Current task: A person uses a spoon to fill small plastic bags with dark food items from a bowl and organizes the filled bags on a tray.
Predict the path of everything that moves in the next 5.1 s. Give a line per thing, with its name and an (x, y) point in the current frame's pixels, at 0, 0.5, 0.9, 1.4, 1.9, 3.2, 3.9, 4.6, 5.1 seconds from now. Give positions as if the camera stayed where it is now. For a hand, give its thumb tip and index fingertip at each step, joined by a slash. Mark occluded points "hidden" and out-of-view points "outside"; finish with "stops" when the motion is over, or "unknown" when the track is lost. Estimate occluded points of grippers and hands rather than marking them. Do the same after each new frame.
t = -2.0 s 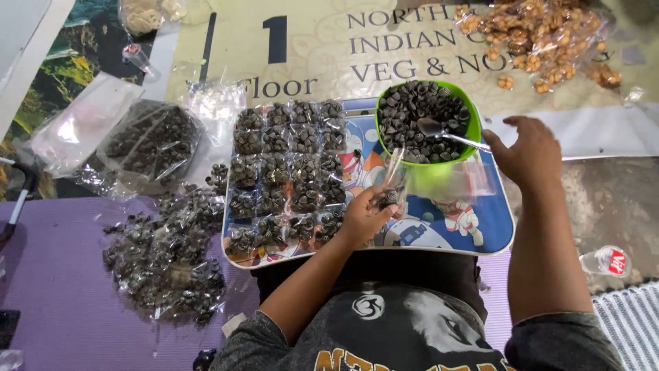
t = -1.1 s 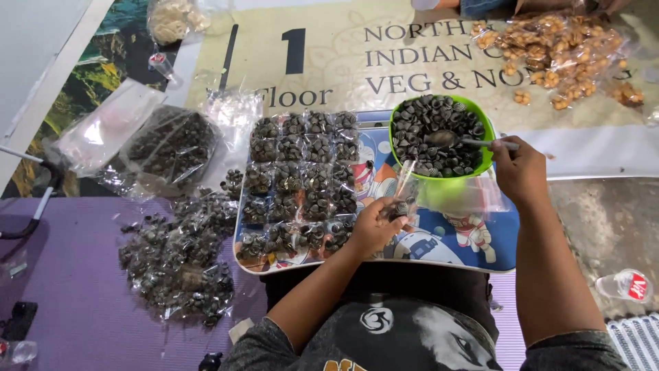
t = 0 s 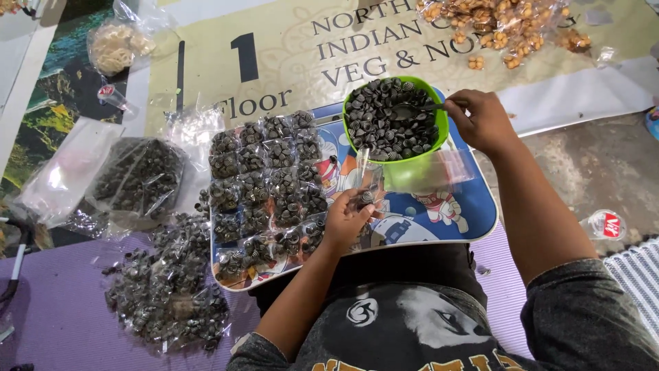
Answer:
metal spoon: (424, 109) (430, 109) (424, 113) (433, 115) (433, 120) (430, 118) (428, 142) (426, 135) (423, 99)
small clear plastic bag: (364, 191) (363, 189) (363, 188) (362, 192) (362, 190) (363, 209) (368, 216) (354, 200) (346, 160)
left hand: (373, 207)/(371, 193) (371, 205)/(368, 191) (370, 204)/(368, 191) (369, 207)/(367, 193) (368, 212)/(366, 193) (369, 230)/(363, 211) (375, 235)/(371, 217) (362, 212)/(360, 204) (350, 176)/(350, 161)
right hand: (447, 102)/(448, 106) (460, 94)/(450, 111) (453, 97)/(446, 112) (465, 98)/(454, 109) (474, 96)/(461, 109) (448, 106)/(451, 108) (455, 125)/(448, 138) (451, 118)/(445, 131) (454, 67)/(445, 80)

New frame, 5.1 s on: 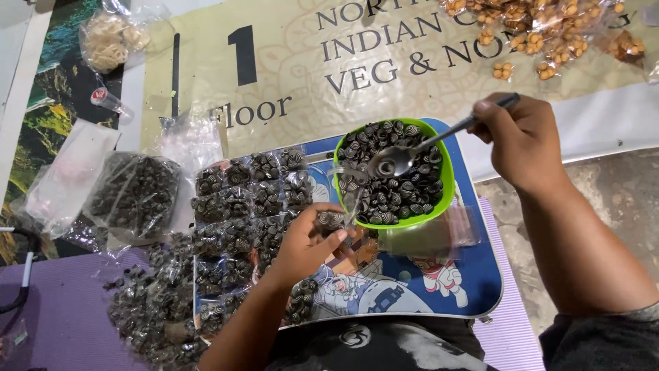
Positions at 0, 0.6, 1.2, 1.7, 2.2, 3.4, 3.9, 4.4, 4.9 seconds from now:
metal spoon: (439, 137) (454, 126) (448, 170) (429, 160) (436, 160) (453, 169) (438, 181) (430, 191) (430, 191)
small clear plastic bag: (338, 211) (342, 191) (309, 190) (327, 237) (327, 239) (327, 235) (329, 285) (352, 295) (357, 292)
left hand: (341, 236)/(343, 210) (348, 222)/(349, 197) (331, 209)/(329, 188) (344, 255)/(342, 232) (337, 257)/(335, 237) (337, 257)/(339, 235) (337, 309)/(344, 282) (360, 313)/(364, 290) (343, 300)/(348, 284)
right hand: (486, 105)/(471, 119) (506, 106)/(502, 127) (480, 163)/(478, 168) (459, 147)/(457, 163) (468, 141)/(456, 158) (497, 163)/(487, 169) (486, 187)/(515, 175) (365, 293)/(356, 285) (366, 294)/(358, 285)

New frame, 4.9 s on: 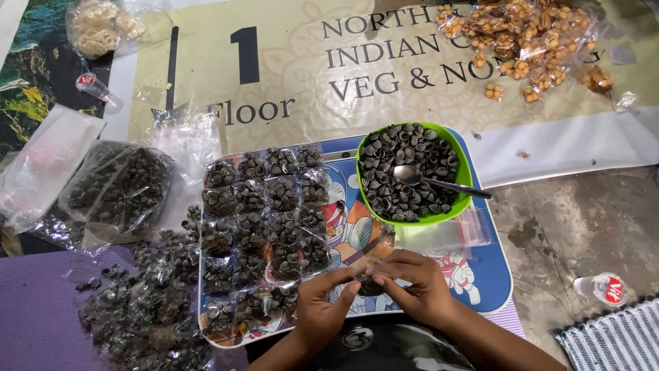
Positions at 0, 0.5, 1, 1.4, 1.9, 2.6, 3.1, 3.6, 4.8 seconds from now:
small clear plastic bag: (369, 280) (367, 279) (373, 284) (370, 283) (367, 283) (369, 278) (359, 281) (368, 287) (374, 297)
left hand: (355, 289)/(359, 273) (350, 282)/(351, 278) (361, 290)/(364, 278) (356, 279)/(363, 271) (354, 275)/(363, 264) (368, 290)/(369, 279) (362, 282)/(363, 273) (366, 291)/(370, 276) (359, 287)/(367, 301)
right hand: (377, 282)/(370, 274) (381, 278)/(369, 268) (378, 282)/(371, 279) (379, 278)/(367, 272) (377, 275)/(366, 267) (383, 274)/(365, 253) (375, 298)/(356, 280) (380, 275)/(370, 272) (373, 279)/(351, 271)

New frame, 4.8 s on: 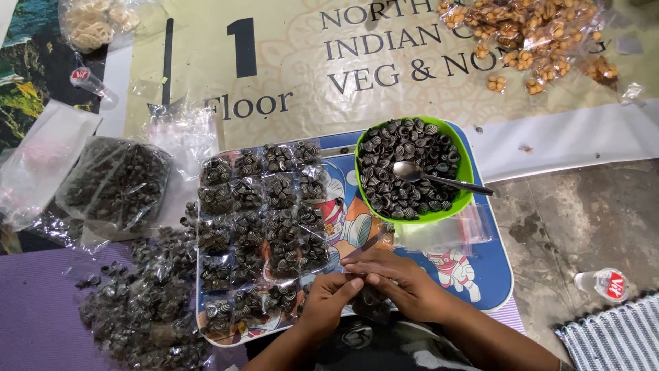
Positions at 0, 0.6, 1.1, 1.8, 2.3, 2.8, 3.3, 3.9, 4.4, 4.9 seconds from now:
small clear plastic bag: (371, 295) (375, 285) (378, 294) (368, 291) (358, 282) (360, 269) (364, 263) (300, 250) (216, 236) (243, 234)
left hand: (356, 284)/(364, 298) (376, 293)/(385, 272) (362, 282)/(357, 305) (368, 284)/(377, 276) (346, 268)/(359, 254) (358, 281)/(361, 247) (356, 281)/(357, 261) (284, 261)/(291, 254) (202, 250)/(202, 240) (243, 240)/(230, 239)
right hand: (369, 278)/(347, 269) (377, 272)/(353, 271) (377, 276)/(355, 271) (377, 294)/(354, 271) (352, 301)/(350, 247) (378, 270)/(364, 243) (375, 276)/(367, 263) (374, 279)/(361, 265) (368, 283)/(355, 273) (364, 287)/(351, 276)

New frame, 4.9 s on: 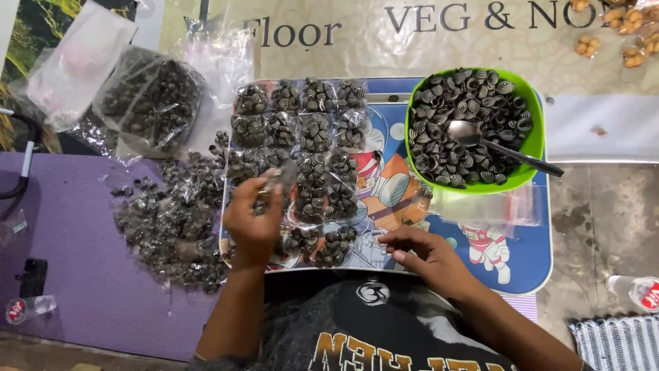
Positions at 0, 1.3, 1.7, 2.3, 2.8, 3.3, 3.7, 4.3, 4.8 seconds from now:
small clear plastic bag: hidden hidden hidden hidden hidden hidden hidden (449, 240) (417, 244)
left hand: (277, 183)/(264, 180) (367, 214)/(368, 197) (380, 227)/(375, 214) (382, 246)/(382, 233) (419, 261)/(424, 235) (416, 263)/(421, 235) (413, 267)/(424, 236) (427, 270)/(428, 229) (392, 252)/(393, 247)
right hand: (393, 253)/(381, 240) (446, 236)/(440, 217) (519, 192)/(536, 171) (472, 224)/(483, 212) (466, 224)/(486, 190) (467, 237)/(477, 206) (479, 228)/(481, 216) (450, 256)/(452, 248) (440, 251)/(431, 236)

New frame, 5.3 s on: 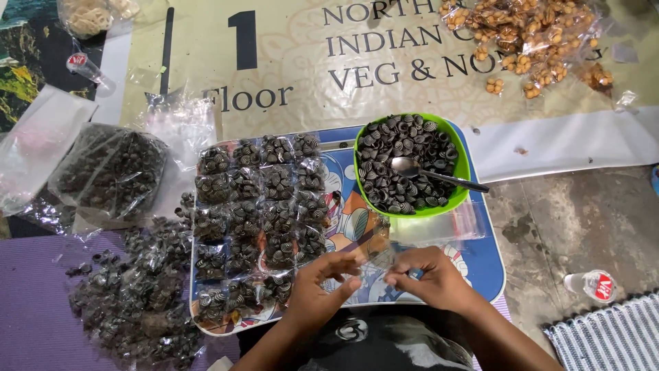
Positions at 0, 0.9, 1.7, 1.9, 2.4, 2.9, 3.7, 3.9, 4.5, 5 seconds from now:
metal spoon: (438, 176) (438, 176) (438, 176) (438, 176) (438, 176) (438, 176) (438, 176) (431, 171) (430, 136) (436, 159)
small clear plastic bag: (377, 270) (380, 304) (370, 284) (367, 285) (371, 275) (368, 288) (353, 255) (337, 234) (317, 206) (317, 212)
left hand: (358, 285)/(357, 260) (371, 298)/(370, 297) (356, 288)/(362, 282) (353, 288)/(360, 280) (361, 285)/(364, 280) (362, 305)/(373, 289) (338, 279)/(357, 274) (329, 244)/(352, 241) (309, 206)/(337, 206) (307, 214)/(335, 213)
right hand: (387, 282)/(391, 286) (378, 292)/(407, 295) (383, 287)/(380, 276) (377, 303)/(369, 281) (376, 290)/(374, 284) (380, 310)/(366, 303) (443, 187)/(453, 177) (450, 174)/(454, 171) (454, 139)/(455, 138) (446, 159)/(455, 157)

